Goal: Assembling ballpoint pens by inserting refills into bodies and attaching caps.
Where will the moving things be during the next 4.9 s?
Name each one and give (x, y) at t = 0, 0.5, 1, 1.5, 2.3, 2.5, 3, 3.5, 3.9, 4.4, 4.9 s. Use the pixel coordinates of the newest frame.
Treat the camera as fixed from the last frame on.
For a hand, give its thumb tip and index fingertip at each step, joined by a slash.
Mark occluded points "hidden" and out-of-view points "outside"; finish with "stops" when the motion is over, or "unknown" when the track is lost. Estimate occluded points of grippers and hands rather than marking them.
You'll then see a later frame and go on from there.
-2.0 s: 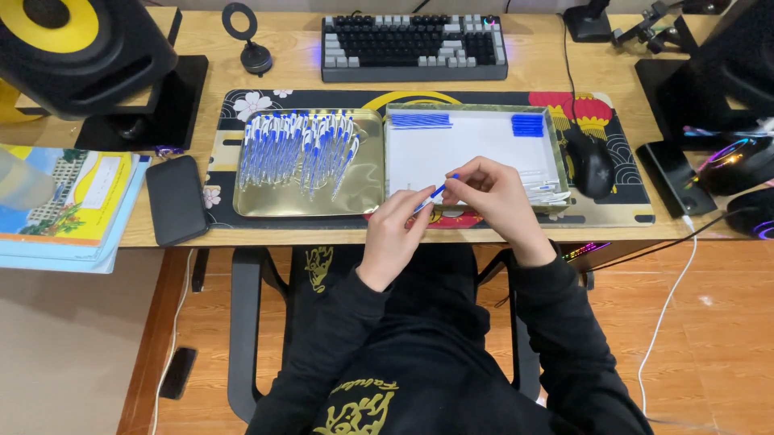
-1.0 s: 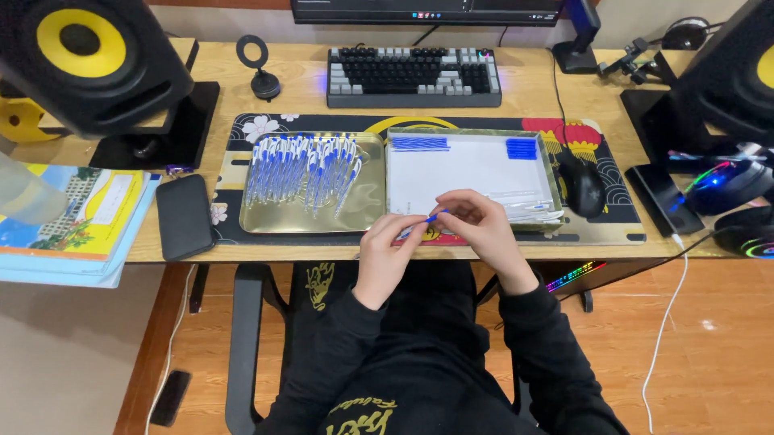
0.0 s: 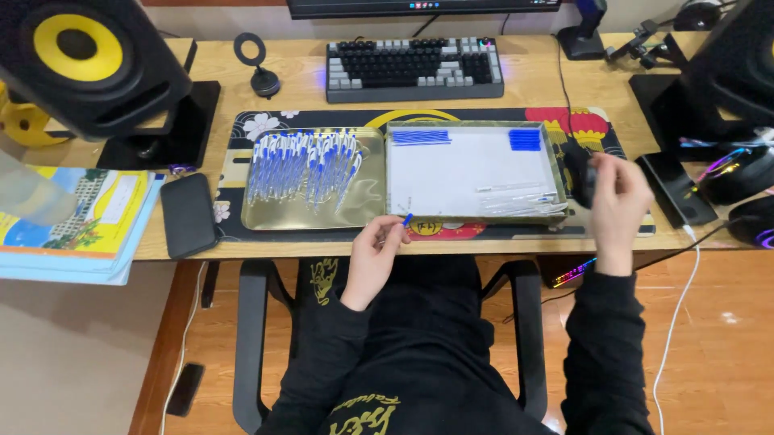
clear pen body with white clip: (394, 233) (363, 230) hidden hidden (355, 174) (350, 172) (351, 178) (312, 135) hidden hidden hidden
blue pen cap: (408, 220) (369, 215) hidden hidden (354, 135) (339, 134) (340, 134) (310, 121) hidden hidden hidden
clear pen body with white clip: (505, 188) (505, 188) (505, 188) (505, 188) (505, 188) (505, 188) (505, 188) (505, 188) (505, 188) (502, 177) (334, 190)
left hand: (399, 228)/(405, 223) (367, 227)/(374, 205) (359, 229)/(358, 260) (346, 231)/(351, 219) (354, 149)/(365, 144) (331, 140)/(358, 163) (332, 144)/(367, 152) (323, 136)/(311, 155) (328, 139)/(326, 134) (391, 181)/(397, 176) (341, 189)/(352, 177)
right hand: (607, 160)/(592, 158) (574, 186)/(586, 158) (571, 182)/(582, 157) (571, 183)/(582, 157) (570, 182)/(582, 155) (570, 182)/(581, 156) (570, 181)/(581, 155) (568, 181)/(580, 155) (605, 159)/(613, 144) (505, 180)/(506, 178) (410, 208)/(400, 204)

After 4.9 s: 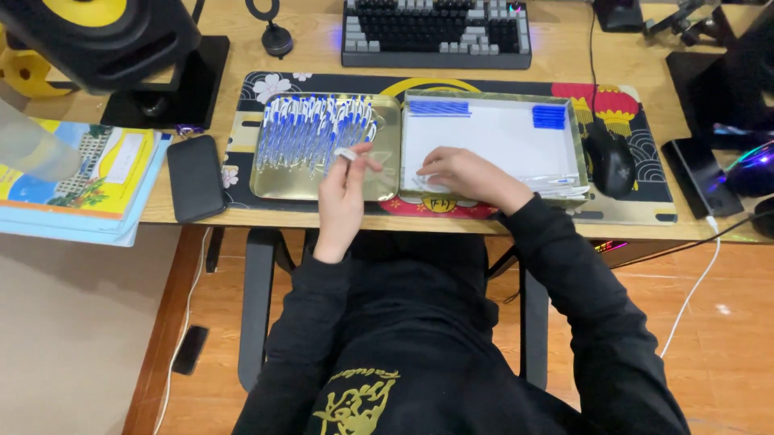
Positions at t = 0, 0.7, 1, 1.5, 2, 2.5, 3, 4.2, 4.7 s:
clear pen body with white clip: (352, 157) (399, 177) (423, 191) (423, 191) (382, 190) (371, 186) (396, 198) (405, 208) (406, 203)
thin blue ink refill: hidden hidden hidden hidden hidden (435, 123) (463, 162) hidden hidden
left hand: (359, 157)/(371, 145) (404, 185)/(414, 163) (436, 197)/(441, 183) (436, 197)/(442, 181) (399, 185)/(405, 172) (383, 185)/(384, 174) (414, 198)/(415, 185) (423, 202)/(425, 194) (421, 202)/(420, 191)
right hand: (428, 182)/(417, 176) (447, 164)/(433, 155) (440, 191)/(439, 183) (440, 188)/(436, 182) (441, 126)/(439, 125) (445, 128)/(448, 123) (456, 163)/(447, 155) (543, 129)/(539, 128) (506, 133)/(500, 118)

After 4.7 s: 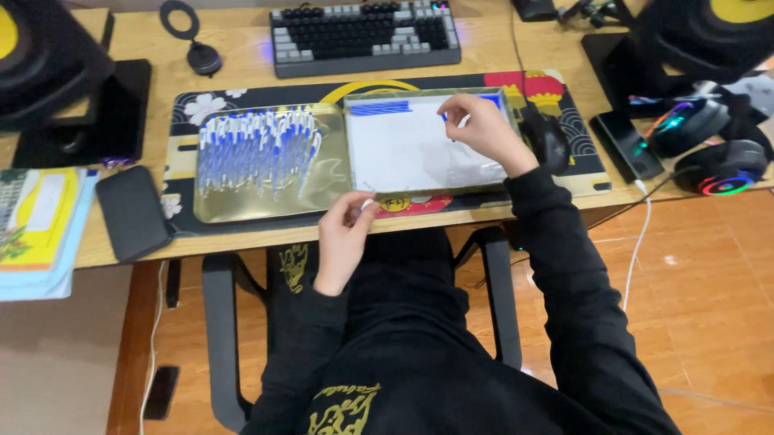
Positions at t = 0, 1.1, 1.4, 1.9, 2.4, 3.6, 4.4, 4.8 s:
clear pen body with white clip: (360, 209) (364, 204) (367, 203) (373, 205) (358, 187) (368, 182) hidden hidden
blue pen cap: (444, 117) (383, 185) (383, 193) (384, 194) (374, 182) (392, 179) hidden hidden
left hand: (375, 206)/(372, 195) (375, 204)/(373, 184) (379, 205)/(371, 188) (376, 210)/(379, 193) (361, 192)/(363, 179) (376, 184)/(360, 175) (311, 133)/(305, 140) (335, 150)/(332, 154)
right hand: (448, 127)/(441, 113) (382, 192)/(376, 180) (388, 202)/(374, 185) (391, 222)/(378, 184) (386, 216)/(375, 178) (393, 208)/(377, 198) (487, 154)/(484, 154) (489, 162)/(484, 162)

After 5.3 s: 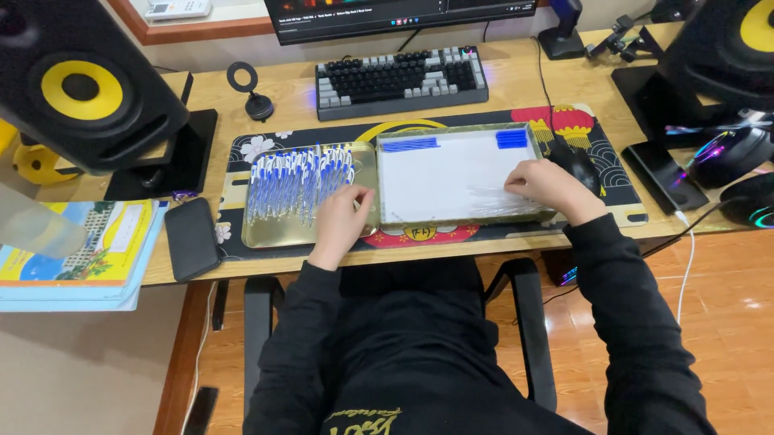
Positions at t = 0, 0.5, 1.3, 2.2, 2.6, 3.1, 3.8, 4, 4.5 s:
clear pen body with white clip: hidden (458, 178) (344, 214) (340, 231) (327, 239) (358, 226) (394, 225) (387, 225) (385, 227)
left hand: (372, 195)/(371, 199) (391, 212)/(392, 202) (352, 231)/(346, 233) (345, 232)/(341, 222) (337, 232)/(344, 232) (363, 225)/(364, 212) (400, 229)/(405, 216) (395, 228)/(395, 218) (392, 231)/(393, 220)
right hand: (505, 189)/(501, 187) (463, 186)/(459, 177) (388, 224)/(386, 215) (393, 217)/(393, 211) (393, 204)/(396, 203) (406, 192)/(402, 188) (408, 224)/(401, 216) (412, 212)/(406, 208) (400, 217)/(394, 214)

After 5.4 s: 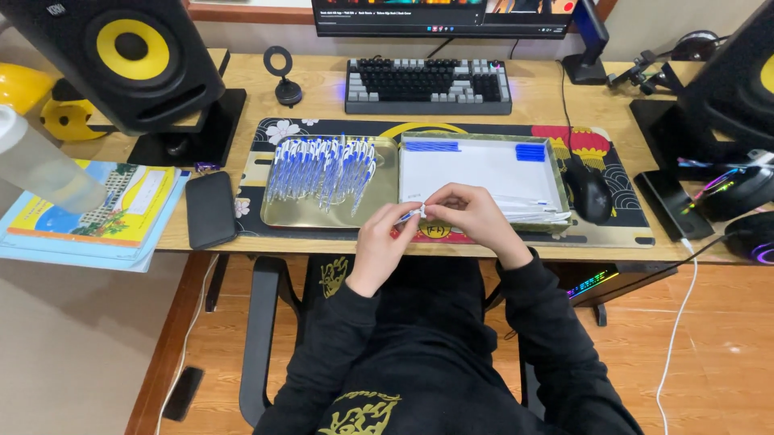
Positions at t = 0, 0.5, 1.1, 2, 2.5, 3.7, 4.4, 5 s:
clear pen body with white clip: (411, 214) (401, 213) (380, 212) (404, 220) (408, 217) (403, 217) (410, 218) (411, 223)
blue pen cap: hidden hidden hidden hidden hidden hidden (523, 156) (441, 208)
left hand: (418, 219)/(422, 207) (412, 214)/(416, 202) (388, 210)/(390, 201) (417, 221)/(422, 205) (421, 219)/(422, 209) (416, 213)/(417, 205) (425, 215)/(425, 206) (425, 220)/(425, 212)
right hand: (427, 213)/(422, 204) (417, 203)/(409, 187) (436, 142)/(434, 147) (445, 185)/(443, 184) (441, 188)/(447, 176) (525, 165)/(527, 153) (502, 154)/(504, 141) (445, 205)/(447, 195)

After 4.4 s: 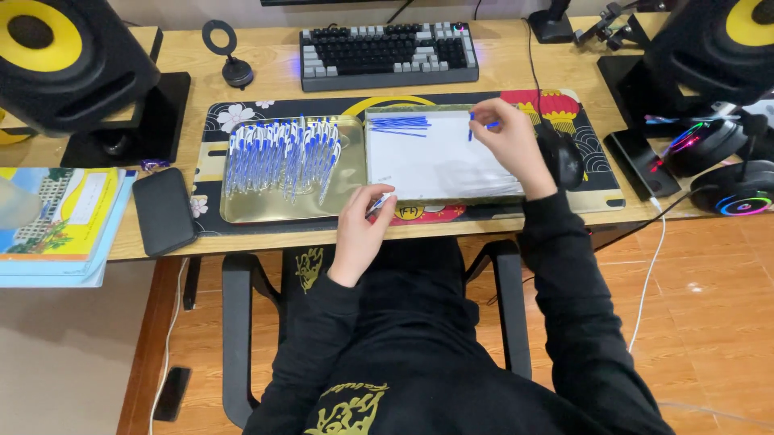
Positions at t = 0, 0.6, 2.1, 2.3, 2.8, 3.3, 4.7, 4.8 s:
clear pen body with white clip: (379, 203) (380, 208) (354, 233) (343, 238) (340, 245) (324, 244) (291, 125) (297, 127)
blue pen cap: (492, 126) (411, 190) (345, 191) (335, 191) (327, 208) (298, 215) (289, 110) (294, 115)
black computer mouse: (562, 158) (562, 158) (549, 147) (547, 148) (548, 150) (547, 148) (552, 147) (555, 146)
left hand: (395, 198)/(394, 188) (395, 203)/(394, 195) (356, 208)/(356, 186) (346, 209)/(332, 181) (333, 210)/(327, 205) (281, 208)/(316, 207) (287, 131)/(286, 106) (295, 138)/(305, 122)
right hand: (471, 126)/(472, 111) (415, 186)/(416, 176) (545, 163)/(561, 133) (546, 163)/(555, 136) (545, 161)/(556, 136) (547, 161)/(557, 135) (548, 159)/(564, 134) (550, 159)/(566, 134)

